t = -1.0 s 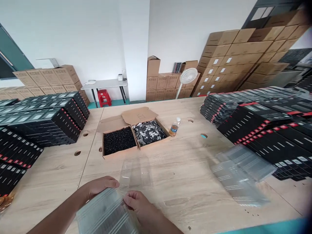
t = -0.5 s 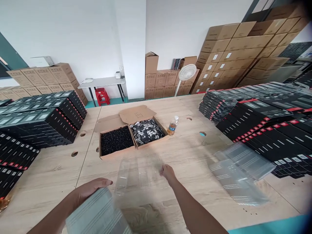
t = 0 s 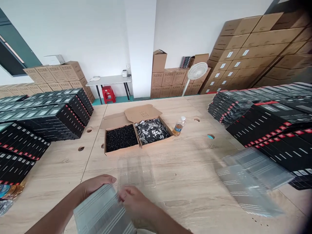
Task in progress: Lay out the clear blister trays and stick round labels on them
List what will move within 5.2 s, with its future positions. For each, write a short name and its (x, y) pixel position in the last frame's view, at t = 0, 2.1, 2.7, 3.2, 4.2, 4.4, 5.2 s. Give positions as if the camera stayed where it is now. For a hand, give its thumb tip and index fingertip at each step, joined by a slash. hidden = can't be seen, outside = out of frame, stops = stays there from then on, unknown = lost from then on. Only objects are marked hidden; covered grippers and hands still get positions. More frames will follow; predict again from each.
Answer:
stack of clear blister trays: (101, 212) (117, 220) (130, 231) (129, 222) (188, 222) (193, 224) (165, 222)
clear blister tray: hidden (155, 170) (164, 171) (164, 171) (164, 171) (164, 171) hidden
left hand: (114, 179)/(117, 182) (131, 184)/(130, 183) (144, 189)/(143, 188) (140, 192)/(140, 186) (189, 191)/(180, 188) (190, 192)/(180, 186) (169, 186)/(163, 183)
right hand: (121, 190)/(121, 198) (163, 174)/(163, 176) (188, 165)/(188, 170) (154, 206)/(154, 211) (204, 207)/(205, 210) (210, 206)/(210, 213) (183, 179)/(184, 183)

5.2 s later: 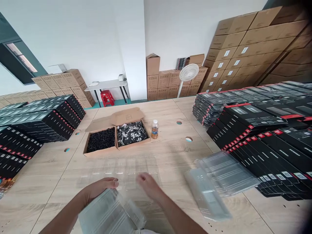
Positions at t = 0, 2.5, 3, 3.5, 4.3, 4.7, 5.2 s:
stack of clear blister trays: (105, 213) (107, 220) (106, 221) (106, 221) (115, 233) outside outside
clear blister tray: hidden (160, 166) (161, 178) stops
clear blister tray: hidden hidden hidden hidden (171, 174) (170, 172) (164, 169)
right hand: (138, 177)/(139, 181) (168, 163)/(165, 164) (138, 192)/(137, 193) unknown

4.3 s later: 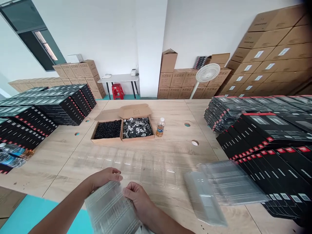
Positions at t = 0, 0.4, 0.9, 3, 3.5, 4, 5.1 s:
stack of clear blister trays: (111, 209) (110, 216) (100, 217) outside outside outside outside
clear blister tray: (171, 171) (170, 169) (164, 167) hidden hidden hidden hidden
clear blister tray: hidden hidden hidden outside (60, 167) (48, 148) (48, 148)
left hand: (122, 178)/(122, 174) (121, 181)/(121, 179) (113, 182)/(117, 178) outside unknown
right hand: (122, 192)/(128, 194) (171, 164)/(170, 165) (173, 160)/(171, 160) (14, 233)/outside (53, 159)/(52, 160) (23, 157)/(26, 160) outside

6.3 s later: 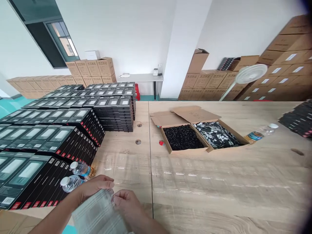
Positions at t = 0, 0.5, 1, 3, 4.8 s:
stack of clear blister trays: (99, 213) (97, 206) (95, 218) outside outside
left hand: (114, 182)/(115, 182) (111, 180)/(114, 178) (109, 187)/(113, 187) outside (81, 226)/(94, 213)
right hand: (113, 198)/(113, 202) (153, 161)/(151, 166) (127, 182)/(125, 187) outside outside

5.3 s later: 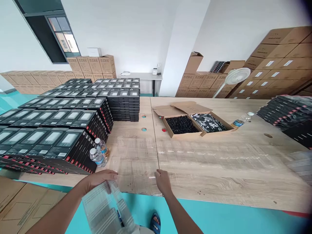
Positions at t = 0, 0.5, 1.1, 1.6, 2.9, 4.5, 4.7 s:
stack of clear blister trays: (104, 208) (112, 210) (110, 214) (118, 219) (138, 227) outside outside
clear blister tray: hidden (128, 202) (167, 185) (168, 186) (168, 186) hidden hidden
clear blister tray: hidden hidden hidden (141, 211) (201, 199) hidden hidden
left hand: (117, 175)/(120, 175) (123, 179)/(126, 171) (124, 179)/(124, 173) (135, 181)/(135, 169) (155, 183)/(151, 183) unknown
right hand: (151, 171)/(153, 175) (134, 187)/(135, 193) (159, 173)/(159, 175) (138, 194)/(141, 202) (207, 189)/(202, 192) outside/(176, 225) outside

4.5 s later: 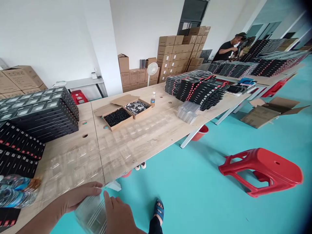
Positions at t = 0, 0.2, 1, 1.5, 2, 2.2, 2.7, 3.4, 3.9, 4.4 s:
stack of clear blister trays: (92, 213) (113, 204) (111, 174) (121, 166) (131, 159) (131, 158) (130, 151) (135, 153) (132, 152) (132, 152)
clear blister tray: hidden hidden (142, 154) (139, 149) (139, 149) (139, 149) hidden hidden hidden hidden
clear blister tray: hidden hidden hidden hidden hidden hidden hidden (144, 138) (155, 143) (157, 131)
right hand: (98, 227)/(102, 195) (123, 204)/(123, 204) (143, 144)/(145, 149) (123, 155)/(125, 158) (150, 135)/(152, 139) (148, 141)/(150, 143) (131, 144)/(132, 145) (145, 132)/(146, 136) (156, 135)/(158, 138) (144, 131)/(144, 133)

